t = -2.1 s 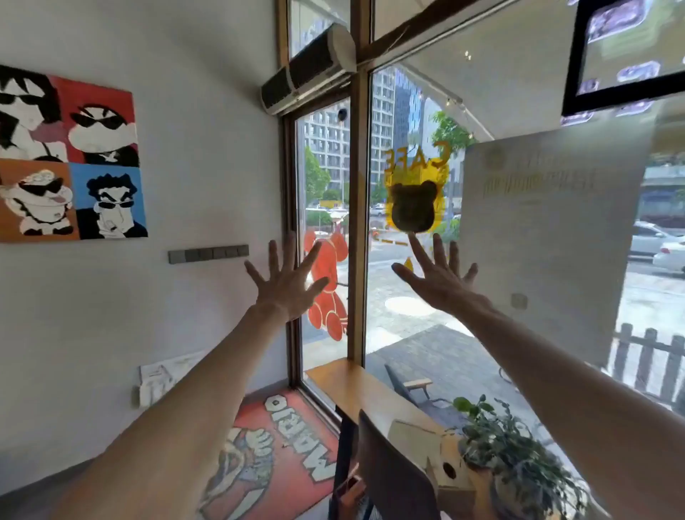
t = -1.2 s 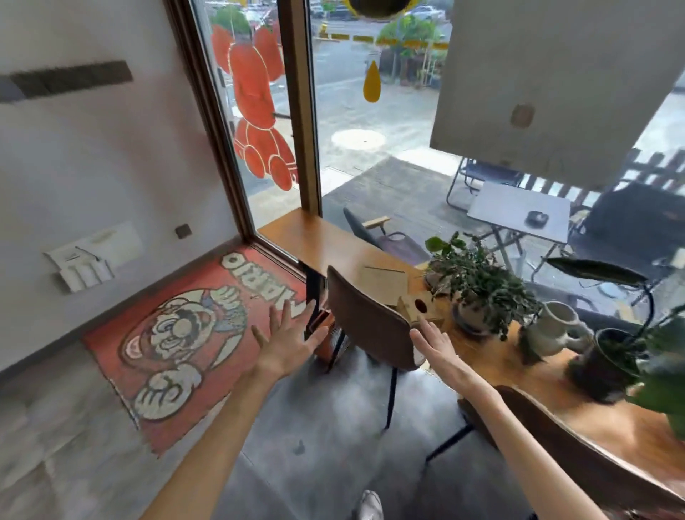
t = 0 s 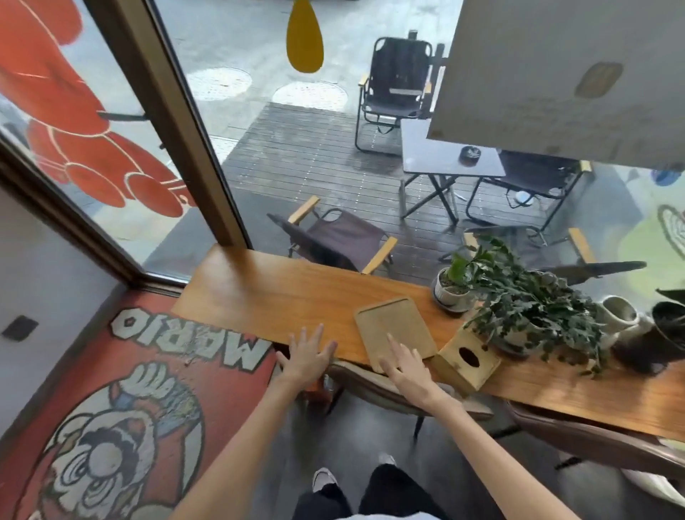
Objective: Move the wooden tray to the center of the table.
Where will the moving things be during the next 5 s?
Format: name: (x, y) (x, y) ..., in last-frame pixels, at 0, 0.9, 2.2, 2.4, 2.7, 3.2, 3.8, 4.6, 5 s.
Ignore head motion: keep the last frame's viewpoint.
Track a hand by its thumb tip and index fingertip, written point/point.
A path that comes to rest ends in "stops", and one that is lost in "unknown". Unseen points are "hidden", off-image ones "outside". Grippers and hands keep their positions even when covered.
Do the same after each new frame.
square wooden tray: (394, 331) (392, 329) (272, 283) (265, 283) (267, 288) (267, 286) (265, 279) stops
left hand: (336, 341)/(321, 324) (366, 321)/(346, 323) (253, 288)/(254, 268) (244, 304)/(244, 276) (235, 306)/(242, 287) stops
right hand: (379, 356)/(389, 333) (413, 312)/(427, 304) (287, 294)/(302, 283) (267, 307)/(287, 291) (271, 317)/(286, 300) (275, 315)/(286, 298) (278, 310)/(289, 294) stops

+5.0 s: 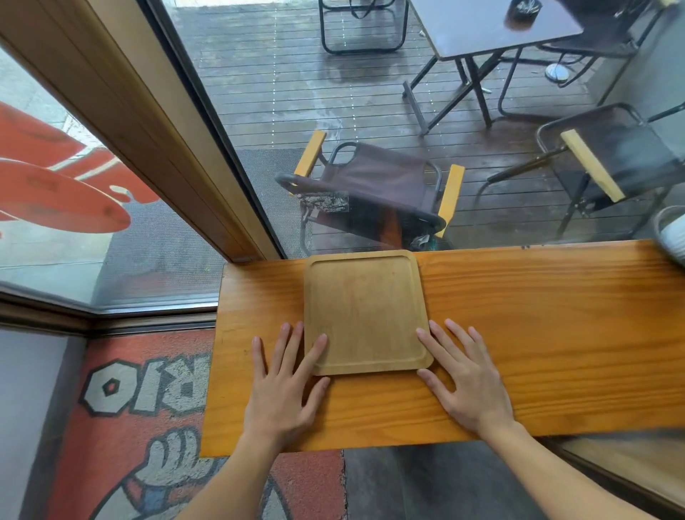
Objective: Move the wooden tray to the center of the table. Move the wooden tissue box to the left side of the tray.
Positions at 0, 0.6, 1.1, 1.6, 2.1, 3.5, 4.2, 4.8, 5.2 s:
wooden tissue box: hidden hidden hidden hidden hidden outside (328, 331) (227, 439) (197, 379)
left hand: (324, 378)/(320, 336) (324, 379)/(319, 336) (323, 380)/(318, 334) (323, 380)/(318, 335) (323, 381)/(319, 335) outside (276, 343)/(262, 317) (106, 431)/(120, 384) (102, 385)/(111, 350)
right hand: (424, 367)/(423, 328) (424, 367)/(423, 328) (423, 368)/(423, 328) (422, 368)/(422, 329) (422, 370)/(421, 329) outside (368, 331)/(393, 290) (224, 406)/(245, 401) (177, 342)/(219, 332)

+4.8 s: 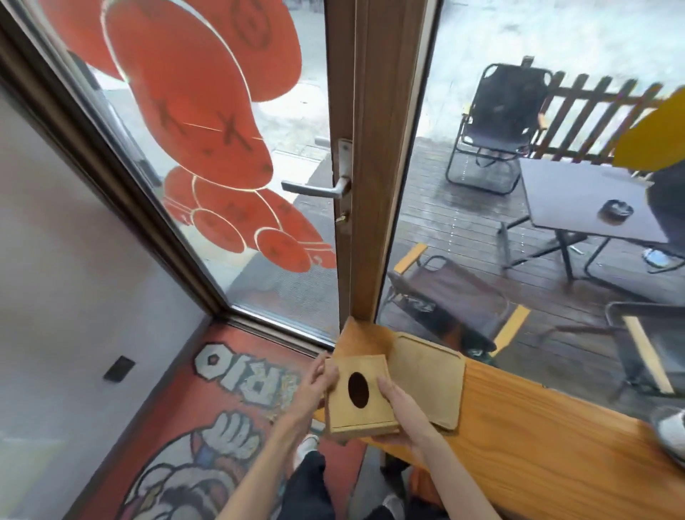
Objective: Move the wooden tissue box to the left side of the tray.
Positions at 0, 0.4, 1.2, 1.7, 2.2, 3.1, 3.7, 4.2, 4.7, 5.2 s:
wooden tissue box: (360, 396) (339, 366) (350, 371) (359, 341) (364, 329) stops
left hand: (340, 366)/(335, 354) (322, 351)/(311, 339) (327, 382)/(323, 379) (342, 340)/(342, 324) (347, 328)/(346, 312) (346, 333)/(353, 318) (345, 330)/(348, 315) (344, 330)/(351, 313) (352, 335)/(353, 317) (353, 334)/(352, 315)
right hand: (376, 377)/(370, 385) (353, 348)/(359, 352) (349, 354)/(361, 343) (371, 340)/(385, 340) (376, 329)/(381, 329) (376, 326)/(390, 318) (377, 327)/(392, 320) (377, 325)/(391, 320) (387, 334)/(386, 344) (457, 360)/(468, 372)

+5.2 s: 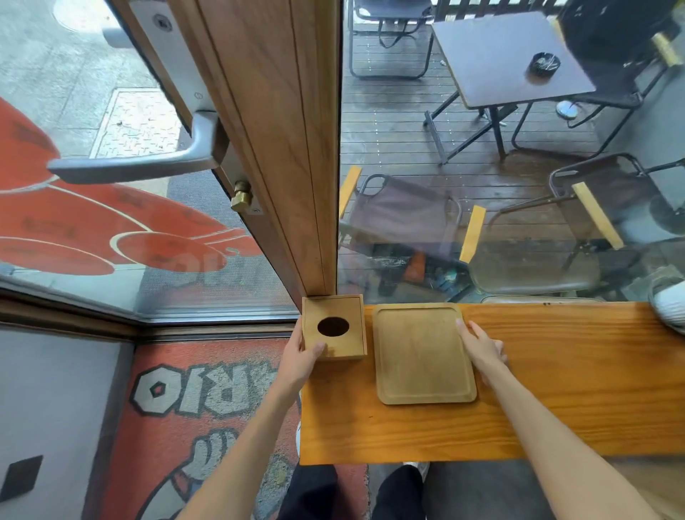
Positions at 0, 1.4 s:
right hand: (458, 320)/(468, 323) (332, 357)/(346, 322)

